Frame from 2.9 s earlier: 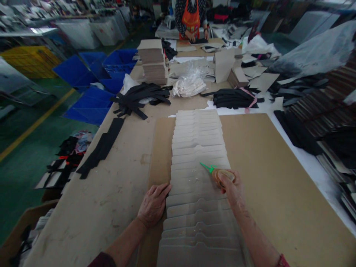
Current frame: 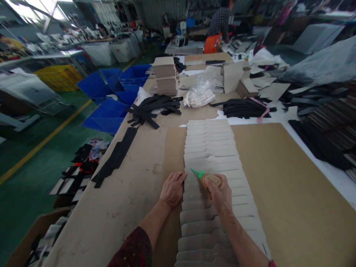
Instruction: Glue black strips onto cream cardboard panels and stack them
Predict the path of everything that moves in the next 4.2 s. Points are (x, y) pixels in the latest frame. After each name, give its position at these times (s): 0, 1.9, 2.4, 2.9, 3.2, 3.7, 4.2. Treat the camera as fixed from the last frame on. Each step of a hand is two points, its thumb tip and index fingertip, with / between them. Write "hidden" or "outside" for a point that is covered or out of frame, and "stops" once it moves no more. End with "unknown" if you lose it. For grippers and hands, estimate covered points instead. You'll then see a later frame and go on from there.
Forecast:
amber glue bottle with green nozzle: (210, 181) (259, 179) (245, 179) (227, 179) (239, 180) (255, 175) (246, 173)
right hand: (208, 178)/(212, 177) (255, 177)/(261, 176) (242, 175)/(247, 177) (225, 177)/(228, 176) (242, 174)/(238, 175) (254, 169)/(259, 172) (245, 169)/(250, 171)

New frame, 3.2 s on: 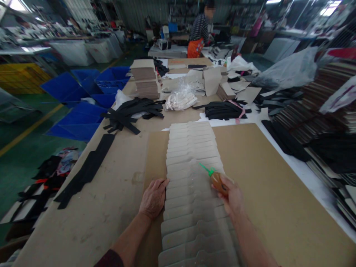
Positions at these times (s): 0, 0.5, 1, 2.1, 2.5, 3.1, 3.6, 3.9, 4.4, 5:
amber glue bottle with green nozzle: (219, 182) (234, 175) (226, 174) (207, 175) (198, 176) (187, 178) (195, 172) (186, 169) (193, 167) (199, 164)
left hand: (163, 189)/(170, 180) (164, 189)/(170, 180) (164, 189)/(170, 180) (165, 190)/(170, 180) (164, 190)/(171, 181) (164, 191)/(171, 180) (164, 191)/(171, 181) (164, 191)/(171, 181) (164, 191)/(170, 181) (165, 171)/(170, 165)
right hand: (221, 176)/(218, 177) (233, 169)/(238, 172) (224, 170)/(230, 171) (205, 171)/(209, 171) (197, 172)/(201, 172) (184, 175)/(189, 174) (194, 169)/(198, 169) (183, 166)/(189, 165) (190, 165)/(195, 164) (196, 163)/(202, 160)

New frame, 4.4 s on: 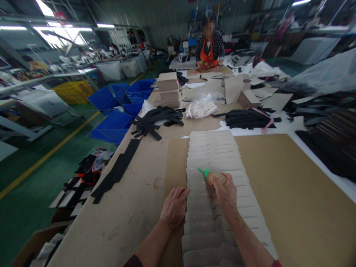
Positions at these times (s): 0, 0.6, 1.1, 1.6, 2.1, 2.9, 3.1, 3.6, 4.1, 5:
amber glue bottle with green nozzle: (216, 179) (222, 176) (230, 173) (248, 174) (257, 177) (254, 172) (248, 171) (236, 169) (226, 168) (211, 170)
left hand: (184, 200)/(190, 190) (185, 179)/(190, 173) stops
right hand: (213, 176)/(217, 175) (220, 174)/(225, 172) (225, 171)/(232, 169) (244, 172)/(251, 171) (252, 173)/(259, 174) (249, 167)/(255, 170) (245, 167)/(251, 169) (233, 165)/(238, 167) (223, 164)/(227, 165) (209, 167)/(213, 167)

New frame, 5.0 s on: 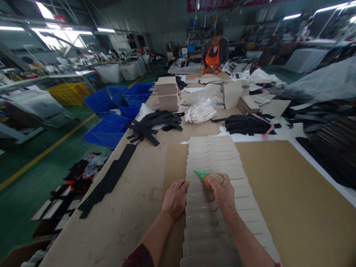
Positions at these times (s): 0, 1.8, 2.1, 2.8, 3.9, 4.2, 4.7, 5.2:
amber glue bottle with green nozzle: (212, 180) (243, 172) (254, 173) (252, 168) (223, 166) (216, 165) (206, 166) (205, 168)
left hand: (185, 190)/(190, 183) (184, 189)/(189, 183) (183, 189)/(189, 182) (183, 189)/(189, 182) (183, 190)/(189, 183) (184, 190)/(189, 183) (183, 169)/(188, 163) (183, 170)/(189, 165)
right hand: (210, 177)/(214, 176) (240, 169)/(247, 169) (250, 169)/(257, 170) (249, 164)/(254, 166) unknown

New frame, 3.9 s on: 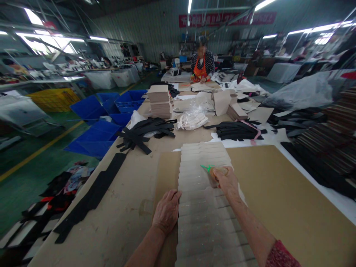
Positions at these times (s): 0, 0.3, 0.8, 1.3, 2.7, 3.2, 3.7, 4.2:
amber glue bottle with green nozzle: (216, 173) (209, 173) (199, 174) (198, 176) (211, 167) (213, 166) (217, 160) (229, 163)
left hand: (176, 201)/(182, 193) (176, 201)/(182, 193) (176, 178)/(181, 172) stops

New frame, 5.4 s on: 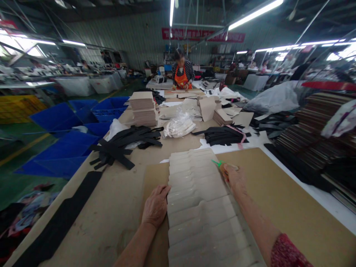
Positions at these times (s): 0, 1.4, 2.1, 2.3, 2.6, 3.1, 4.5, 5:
amber glue bottle with green nozzle: (227, 169) (199, 170) (191, 174) (192, 170) (185, 168) (192, 166) hidden (215, 159)
right hand: (224, 164)/(230, 166) (198, 168)/(203, 166) (190, 171)/(195, 170) (192, 167)/(196, 167) (184, 166)/(188, 163) (191, 164)/(195, 162) unknown

